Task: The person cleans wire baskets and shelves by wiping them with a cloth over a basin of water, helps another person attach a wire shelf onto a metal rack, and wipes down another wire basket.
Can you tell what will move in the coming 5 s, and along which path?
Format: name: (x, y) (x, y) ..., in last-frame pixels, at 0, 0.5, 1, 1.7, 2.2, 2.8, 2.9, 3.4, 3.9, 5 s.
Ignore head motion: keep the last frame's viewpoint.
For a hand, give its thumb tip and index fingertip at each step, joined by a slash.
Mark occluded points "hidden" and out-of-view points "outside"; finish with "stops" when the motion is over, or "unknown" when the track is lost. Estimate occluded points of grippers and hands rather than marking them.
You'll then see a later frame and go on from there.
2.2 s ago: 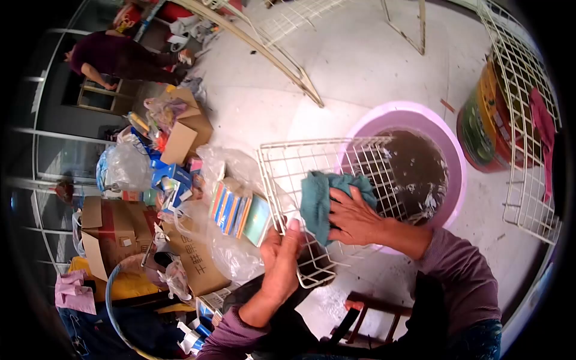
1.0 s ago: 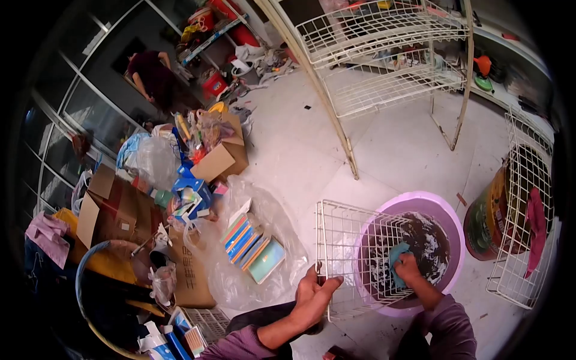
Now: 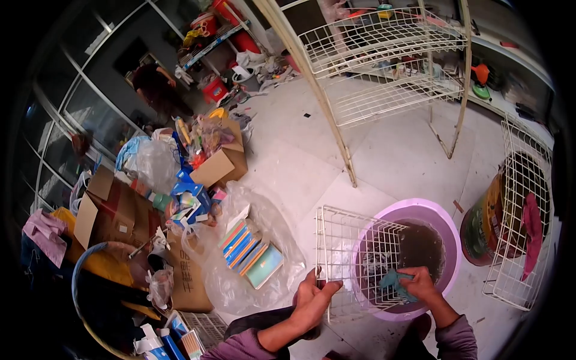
teal cloth: (396, 283) (379, 267) (377, 254) (396, 255) (369, 230) (407, 284) (393, 283) (384, 287) (406, 284) (389, 267)
left hand: (337, 283)/(326, 273) (336, 283)/(323, 270) (335, 282)/(325, 269) (331, 283)/(322, 269) (330, 282)/(321, 270) (329, 291)/(325, 262) (327, 290)/(323, 260) (324, 289)/(320, 260) (322, 286)/(321, 257) (323, 273)/(318, 257)
right hand: (396, 285)/(395, 276) (381, 278)/(381, 268) (369, 270)/(365, 253) (395, 256)/(396, 246) (379, 245)/(372, 236) (409, 277)/(400, 276) (396, 287)/(385, 284) (392, 304)/(385, 302) (402, 293)/(400, 292) (387, 270)/(388, 262)

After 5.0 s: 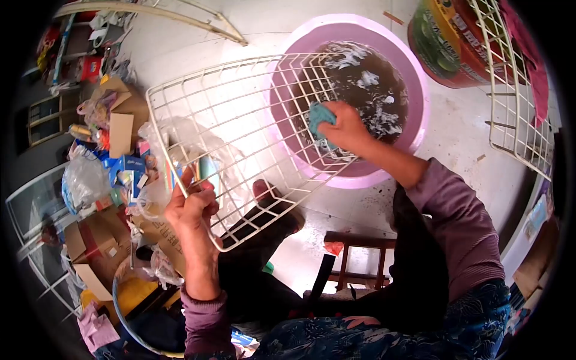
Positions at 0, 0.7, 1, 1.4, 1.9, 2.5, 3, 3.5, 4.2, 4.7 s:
white wire basket: (248, 137) (244, 142) (248, 140) (248, 125) (247, 124) (265, 124) (280, 148) (274, 160) (245, 177) (256, 158)
teal cloth: (321, 120) (262, 143) (269, 151) (356, 103) (427, 81) (372, 62) (394, 109) (398, 134) (412, 140) (280, 178)
left hand: (204, 192)/(195, 168) (191, 177)/(204, 172) (208, 189)/(203, 170) (208, 217)/(185, 172) (199, 225)/(166, 188) (182, 220)/(166, 191) (164, 189)/(147, 160) (141, 202)/(149, 182) (161, 233)/(155, 162) (181, 211)/(192, 156)
right hand: (320, 125)/(317, 114) (263, 163)/(244, 151) (271, 159)/(263, 134) (352, 97)/(345, 88) (425, 85)/(396, 30) (376, 62)/(365, 49) (399, 108)/(384, 97) (404, 137)/(390, 122) (423, 137)/(403, 123) (283, 208)/(255, 189)

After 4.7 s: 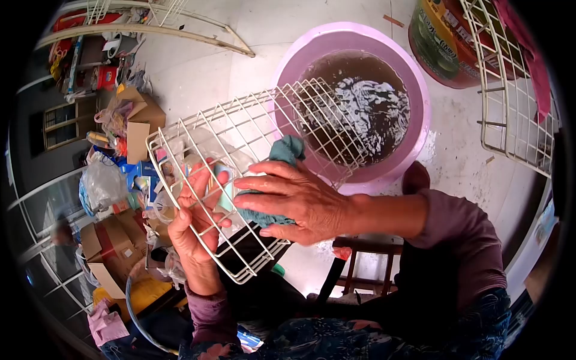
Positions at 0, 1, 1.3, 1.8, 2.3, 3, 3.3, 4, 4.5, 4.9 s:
white wire basket: (254, 166) (244, 174) (243, 171) (241, 173) (236, 176) (251, 172) (247, 175) (241, 175) (242, 173) (238, 176)
teal cloth: (272, 184) (341, 120) (237, 179) (251, 137) (321, 136) (315, 154) (335, 153) (273, 156) (265, 133) (301, 94)
left hand: (186, 212)/(199, 165) (156, 196)/(196, 169) (155, 193)/(194, 165) (173, 187)/(200, 164) (180, 190)/(199, 169) (178, 186)/(198, 167) (179, 187)/(197, 168) (175, 186)/(198, 167) (176, 185)/(196, 168) (160, 188)/(195, 164)
right hand: (275, 211)/(248, 194) (346, 114)/(334, 104) (245, 210)/(215, 179) (263, 159)/(246, 129) (325, 145)/(320, 126) (313, 171)/(314, 160) (334, 165)/(333, 150) (269, 176)/(262, 156) (267, 135)/(264, 123) (289, 99)/(287, 87)

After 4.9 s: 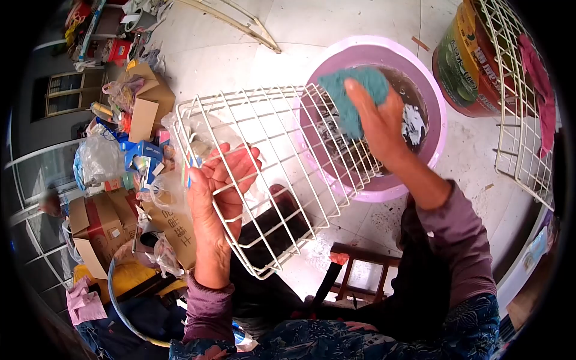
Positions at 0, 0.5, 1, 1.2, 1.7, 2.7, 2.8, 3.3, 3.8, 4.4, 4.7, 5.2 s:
white wire basket: (277, 166) (266, 169) (271, 161) (270, 160) (275, 160) (272, 162) (275, 163) (288, 155) (309, 150) (305, 154) (297, 153) (308, 153)
teal cloth: (353, 97) (266, 85) (264, 247) (236, 203) (226, 161) (328, 139) (315, 145) (379, 120) (229, 150) (314, 155) (352, 138) (227, 149)
left hand: (190, 166)/(228, 147) (174, 167)/(230, 138) (190, 162)/(231, 139) (200, 164)/(233, 143) (191, 164)/(230, 142) (220, 158)/(207, 147) (221, 161)/(203, 149) (244, 195)/(206, 155) (269, 221)/(216, 163) (269, 222)/(216, 167) (263, 218)/(211, 167) (266, 227)/(218, 175)
right hand: (342, 99)/(339, 88) (267, 104)/(251, 81) (277, 267)/(274, 258) (247, 225)/(243, 211) (247, 194)/(234, 174) (329, 152)/(330, 133) (318, 165)/(314, 141) (382, 123)/(376, 97) (245, 198)/(237, 146) (325, 173)/(325, 142) (361, 151)/(355, 128) (244, 176)/(234, 138)

